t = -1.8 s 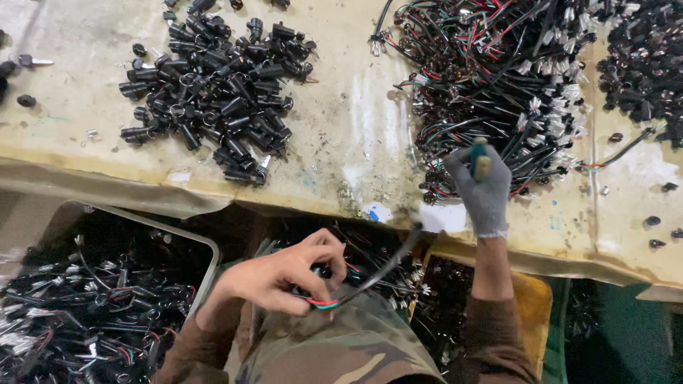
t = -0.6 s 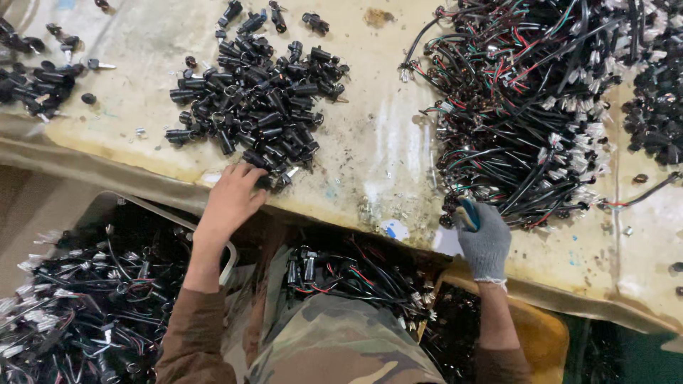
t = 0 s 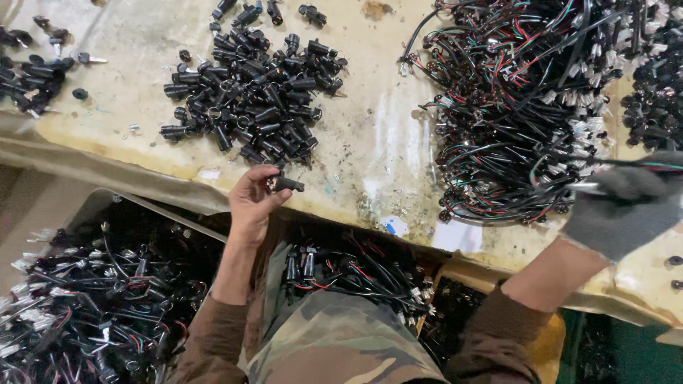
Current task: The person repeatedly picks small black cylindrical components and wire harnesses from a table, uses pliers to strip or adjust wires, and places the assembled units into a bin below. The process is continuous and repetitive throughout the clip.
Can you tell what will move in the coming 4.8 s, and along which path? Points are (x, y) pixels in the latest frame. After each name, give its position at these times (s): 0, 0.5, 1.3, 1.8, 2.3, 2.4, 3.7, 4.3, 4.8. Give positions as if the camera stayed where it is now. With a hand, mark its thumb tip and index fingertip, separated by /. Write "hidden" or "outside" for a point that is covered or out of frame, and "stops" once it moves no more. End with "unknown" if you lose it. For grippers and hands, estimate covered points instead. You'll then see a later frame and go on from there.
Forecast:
blue-handled pliers: (614, 189) (395, 200) (416, 219) (389, 231) (387, 261) (388, 260) (390, 263) (509, 289) (405, 256)
black cylindrical lock barrel: (286, 185) (328, 222) (352, 215) (362, 219) (360, 222) (358, 226) (360, 238) (363, 240) (374, 260)
black wire harness: (619, 163) (427, 158) (408, 182) (342, 196) (376, 199) (375, 200) (373, 262) (428, 211) (385, 209)
left hand: (288, 194)/(275, 173) (317, 213)/(337, 225) (347, 205)/(354, 218) (357, 205)/(359, 216) (350, 213)/(358, 220) (350, 215)/(356, 221) (362, 214)/(363, 239) (385, 263)/(371, 246) (384, 273)/(383, 250)
right hand: outside/(671, 169) (393, 211)/(397, 193) (396, 220)/(405, 218) (373, 236)/(373, 236) (377, 241)/(381, 241) (374, 241)/(379, 242) (378, 247)/(377, 248) (447, 279)/(457, 270) (375, 246)/(383, 237)

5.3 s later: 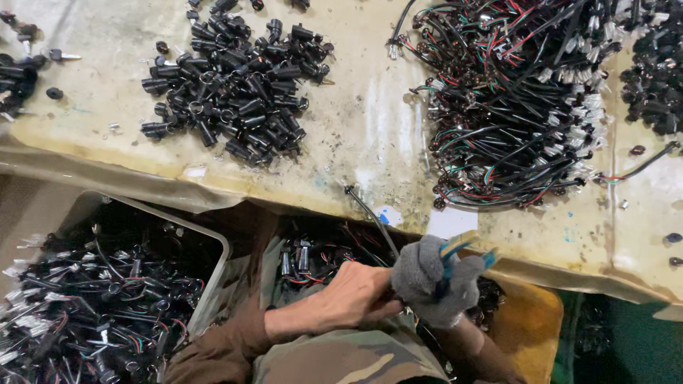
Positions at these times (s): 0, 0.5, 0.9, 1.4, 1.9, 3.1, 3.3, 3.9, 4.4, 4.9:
blue-handled pliers: (459, 258) (482, 213) (475, 187) (400, 191) (389, 190) (479, 275) (459, 286) (452, 195) (471, 178) (442, 195)
black cylindrical lock barrel: (388, 292) (325, 316) (318, 263) (333, 259) (333, 259) (333, 259) (333, 259) hidden hidden hidden
black wire harness: (380, 226) (381, 268) (362, 288) (372, 287) hidden hidden hidden hidden hidden hidden
black cylindrical lock barrel: hidden hidden hidden (274, 107) (358, 212) (391, 303) (384, 287) (330, 262) (332, 256) (332, 256)
black wire harness: hidden hidden hidden (500, 118) (424, 147) (412, 317) (404, 305) (372, 283) stops
black cylindrical lock barrel: hidden hidden hidden hidden hidden hidden hidden hidden (267, 114) (331, 168)
left hand: (394, 307)/(396, 286) (342, 332)/(354, 314) (329, 288)/(342, 259) (310, 113)/(286, 107) (383, 219)/(362, 195) (400, 320)/(400, 300) (405, 299)/(410, 279) (324, 298)/(342, 270) (300, 115)/(278, 110) (346, 170)/(329, 157)
right hand: (478, 272)/(438, 281) (448, 202)/(458, 205) (459, 182)/(472, 182) (398, 200)/(396, 182) (379, 201)/(390, 186) (478, 296)/(447, 294) (441, 288)/(421, 288) (462, 192)/(465, 186) (452, 181)/(467, 176) (416, 202)/(414, 193)

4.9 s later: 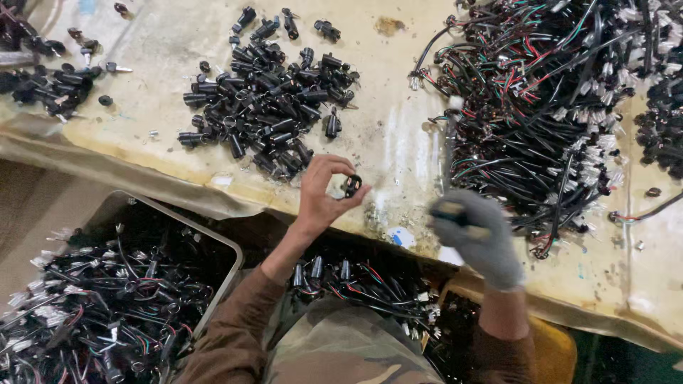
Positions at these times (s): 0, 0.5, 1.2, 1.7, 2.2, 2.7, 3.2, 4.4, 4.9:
blue-handled pliers: (457, 219) (405, 206) (413, 271) (491, 278) (475, 286) (454, 193) (510, 183) (498, 272) (435, 273)
black cylindrical lock barrel: (351, 186) (350, 231) (382, 275) (399, 306) (395, 316) (329, 280) (324, 284) hidden hidden
black wire harness: (449, 155) (414, 154) (389, 207) (410, 233) (395, 238) (379, 310) (374, 296) hidden hidden
black cylindrical lock barrel: (332, 125) (332, 125) (332, 125) (332, 125) (332, 125) (332, 125) (324, 116) (373, 259) (386, 266)
black wire harness: hidden hidden hidden hidden hidden hidden (487, 176) (452, 255) (412, 217)
left hand: (366, 189)/(351, 175) (350, 225)/(356, 234) (383, 293)/(380, 274) (407, 318)/(401, 301) (406, 326)/(402, 309) (336, 307)/(343, 289) (347, 130)/(335, 110) (391, 275)/(394, 264) (392, 284)/(390, 265)
right hand: (431, 224)/(430, 214) (401, 217)/(410, 202) (387, 278)/(393, 259) (522, 290)/(469, 293) (461, 284)/(442, 297) (439, 190)/(459, 188) (484, 171)/(504, 173) (433, 243)/(448, 237) (396, 266)/(412, 260)

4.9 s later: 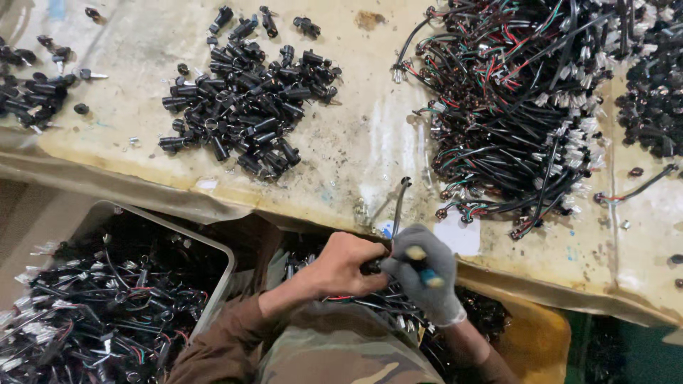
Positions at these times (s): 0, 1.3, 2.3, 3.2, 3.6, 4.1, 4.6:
blue-handled pliers: (423, 268) (572, 203) (390, 198) (450, 246) (412, 262) (484, 268) (466, 266)
black wire harness: (398, 213) (369, 294) hidden hidden hidden hidden hidden
black cylindrical lock barrel: hidden hidden (343, 130) (371, 221) (376, 263) (399, 299) (392, 290)
black wire harness: hidden hidden (440, 148) (408, 193) (373, 209) (403, 234) (407, 229)
left hand: (382, 281)/(380, 262) (366, 71)/(356, 32) (337, 140)/(344, 128) (380, 240)/(385, 229) (386, 285)/(390, 264) (409, 313)/(407, 293) (403, 306)/(408, 286)
right hand: (384, 263)/(400, 256) (542, 176)/(555, 179) (391, 215)/(393, 189) (415, 240)/(426, 234) (381, 261)/(389, 247) (501, 270)/(460, 280) (457, 270)/(440, 280)

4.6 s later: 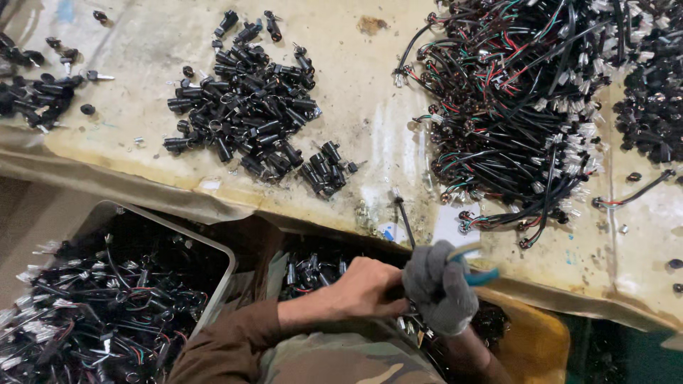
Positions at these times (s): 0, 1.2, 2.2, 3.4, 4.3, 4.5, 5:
blue-handled pliers: (467, 267) (470, 194) (455, 209) (437, 204) (481, 286) (491, 307) (454, 295)
black wire harness: (409, 231) (381, 295) hidden hidden hidden hidden hidden
black cylindrical lock barrel: hidden hidden hidden (362, 208) (391, 304) (393, 319) (381, 300)
black wire harness: hidden hidden hidden (453, 189) (394, 233) (399, 248) (385, 235)
left hand: (404, 308)/(410, 287) (341, 165)/(336, 142) (258, 249)/(253, 244) (384, 222)/(367, 202) (400, 311)/(392, 293) (401, 335)/(405, 305) (390, 317)/(393, 295)
right hand: (458, 271)/(442, 281) (458, 208)/(474, 196) (441, 209)/(452, 201) (424, 204)/(437, 201) (499, 307)/(452, 295) (490, 334)/(445, 317) (451, 314)/(430, 300)

